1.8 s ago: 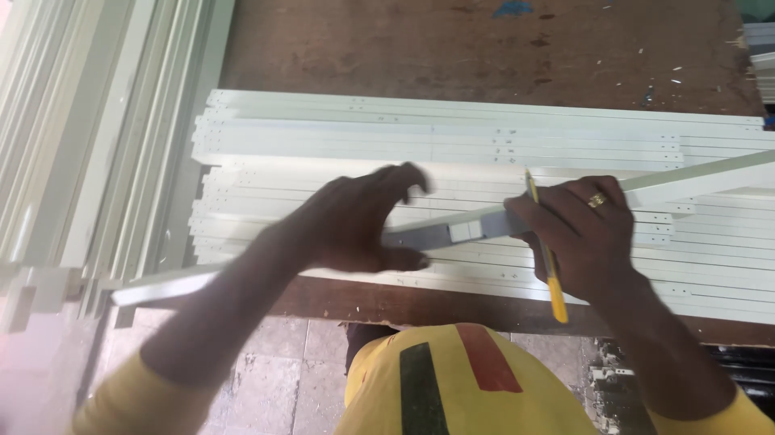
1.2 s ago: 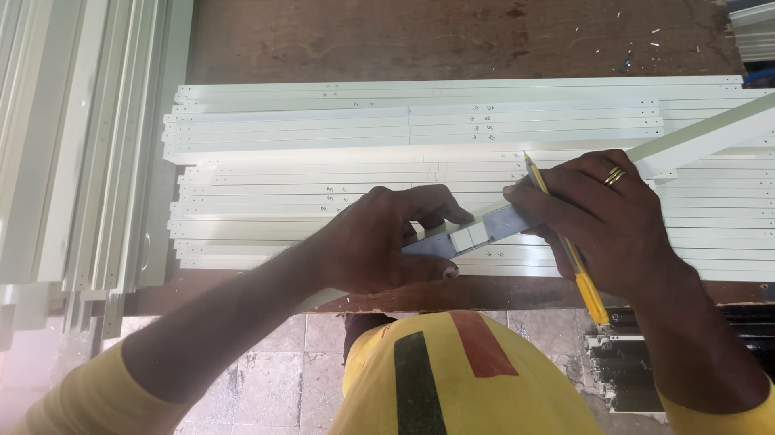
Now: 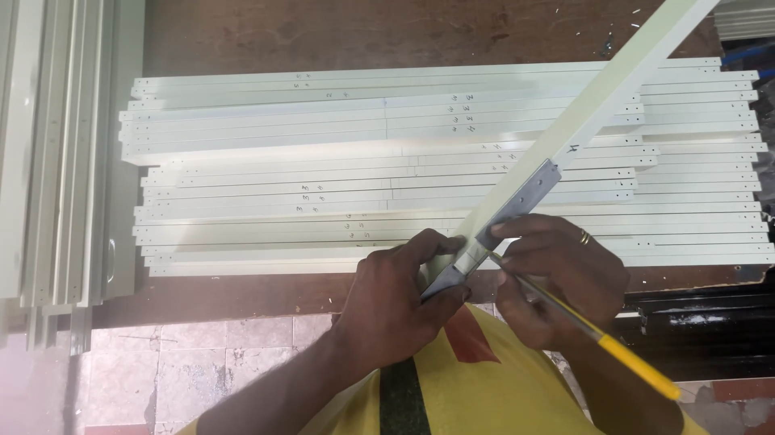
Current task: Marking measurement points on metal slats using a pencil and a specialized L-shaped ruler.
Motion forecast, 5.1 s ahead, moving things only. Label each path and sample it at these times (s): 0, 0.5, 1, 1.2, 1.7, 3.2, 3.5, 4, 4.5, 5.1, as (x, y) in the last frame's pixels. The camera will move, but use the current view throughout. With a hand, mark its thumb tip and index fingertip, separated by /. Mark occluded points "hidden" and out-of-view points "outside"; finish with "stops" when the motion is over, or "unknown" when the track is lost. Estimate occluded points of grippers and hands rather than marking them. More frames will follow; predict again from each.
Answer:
yellow pen: (587, 329) (566, 334) (563, 320) (567, 318) (568, 319) (561, 307) (592, 274) (546, 307) (555, 306) (587, 279)
grey metal L-shaped ruler: (490, 234) (484, 235) (483, 232) (484, 232) (488, 234) (469, 230) (468, 231) (460, 235) (462, 238) (464, 243)
white metal slat: (481, 227) (474, 228) (473, 226) (475, 226) (477, 228) (465, 230) (464, 232) (456, 235) (459, 238) (461, 242)
left hand: (462, 294)/(456, 243) (458, 293)/(451, 243) (457, 292)/(451, 243) (456, 292)/(450, 243) (464, 295)/(454, 247) (438, 253)/(450, 230) (439, 258)/(441, 233) (433, 252)/(444, 234) (434, 255)/(445, 237) (440, 264)/(442, 240)
right hand: (501, 262)/(510, 264) (500, 263)/(500, 267) (468, 281)/(479, 279) (469, 280)/(483, 281) (478, 279)/(484, 280) (496, 289)/(492, 285) (531, 237)/(529, 236) (465, 284)/(471, 278) (477, 274)/(481, 277) (520, 247)/(519, 245)

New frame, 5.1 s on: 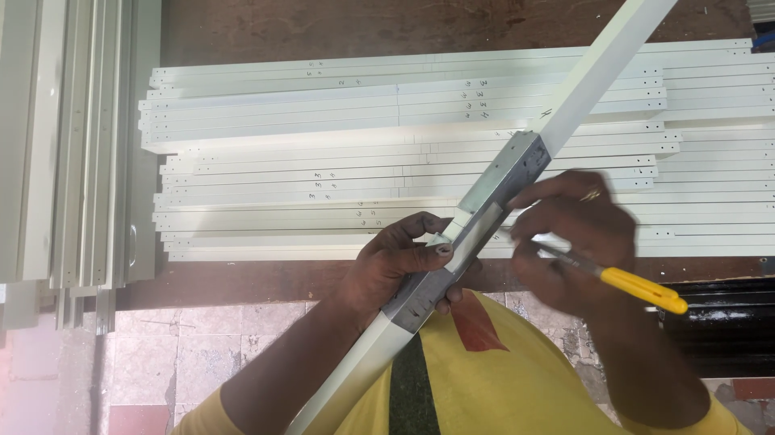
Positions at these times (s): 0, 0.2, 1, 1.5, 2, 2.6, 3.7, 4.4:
yellow pen: (593, 268) (591, 272) (573, 277) (631, 262) (531, 233) (507, 253) (485, 265) (572, 259)
grey metal L-shaped ruler: (469, 232) (465, 231) (462, 228) (458, 222) (401, 222) (341, 208) (440, 254) (516, 218)
white metal slat: (466, 232) (462, 231) (460, 227) (454, 224) (419, 218) (424, 232) stops
left hand: (444, 253)/(447, 229) (442, 253)/(445, 229) (439, 244)/(443, 225) (437, 260)/(440, 224) (359, 231)/(363, 218) (316, 238)/(306, 224) (415, 267)/(415, 248) (335, 146)/(329, 130)
right hand: (526, 236)/(524, 234) (520, 244)/(515, 244) (495, 234)/(494, 241) (554, 201)/(556, 194) (501, 218)/(508, 205) (479, 253)/(487, 223) (459, 256)/(457, 230) (534, 240)/(549, 215)

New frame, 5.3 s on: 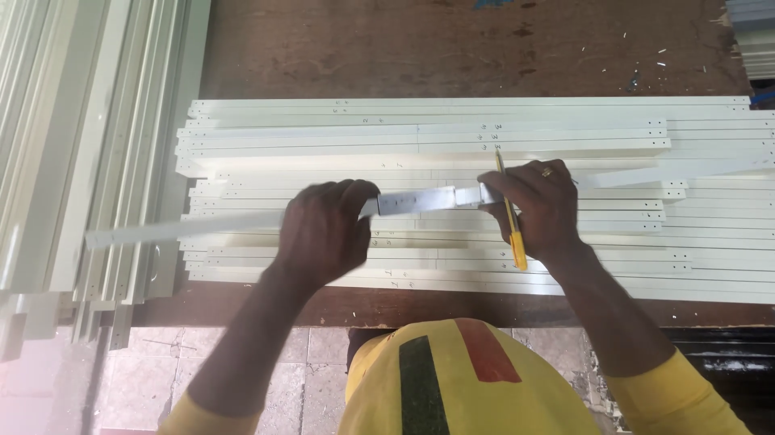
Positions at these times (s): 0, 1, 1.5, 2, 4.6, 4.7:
yellow pen: (511, 214) (525, 245) (548, 238) hidden hidden (597, 298)
grey metal L-shaped ruler: (458, 197) (463, 238) (471, 228) hidden hidden (478, 237)
white metal slat: (442, 198) (463, 233) (461, 226) hidden hidden (467, 231)
left hand: (361, 214)/(368, 199) (436, 275)/(461, 225) (441, 283)/(454, 227) (401, 264)/(394, 228) (378, 236)/(371, 176) (426, 282)/(431, 220)
right hand: (487, 199)/(486, 178) (484, 240)/(480, 211) (497, 228)/(490, 176) unknown

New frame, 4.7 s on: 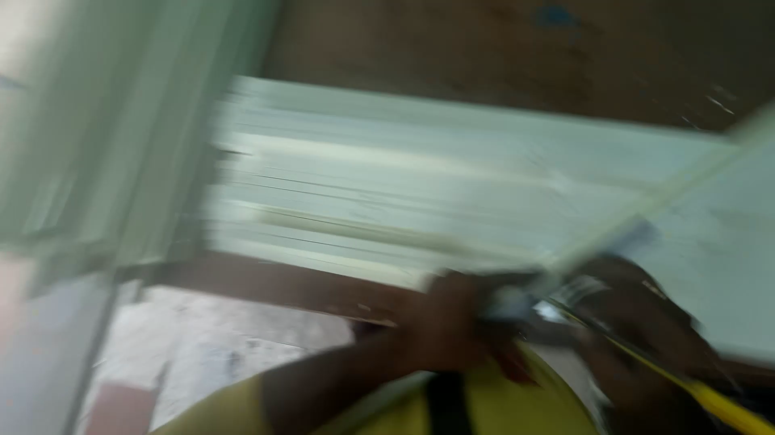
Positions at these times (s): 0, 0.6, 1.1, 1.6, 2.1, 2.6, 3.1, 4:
yellow pen: (666, 372) outside (709, 434) (667, 414) (669, 416) (703, 404) (681, 390) (647, 402)
grey metal L-shaped ruler: (551, 288) (597, 335) (577, 315) (582, 305) (578, 309) (566, 310) stops
white metal slat: (545, 278) (591, 324) (570, 318) (578, 305) (574, 309) (562, 311) stops
left hand: (490, 317)/(505, 261) (549, 382)/(567, 324) (542, 356)/(559, 304) (532, 327)/(555, 307) (531, 333)/(555, 308) (527, 334)/(548, 309) (528, 333)/(549, 313) (528, 325)/(550, 315)
right hand: (568, 353)/(580, 352) (594, 377)/(604, 379) (607, 375)/(621, 374) (587, 362)/(591, 360) (595, 364)/(596, 359) (618, 343)/(618, 342) (625, 328)/(626, 319) (575, 364)/(574, 360)

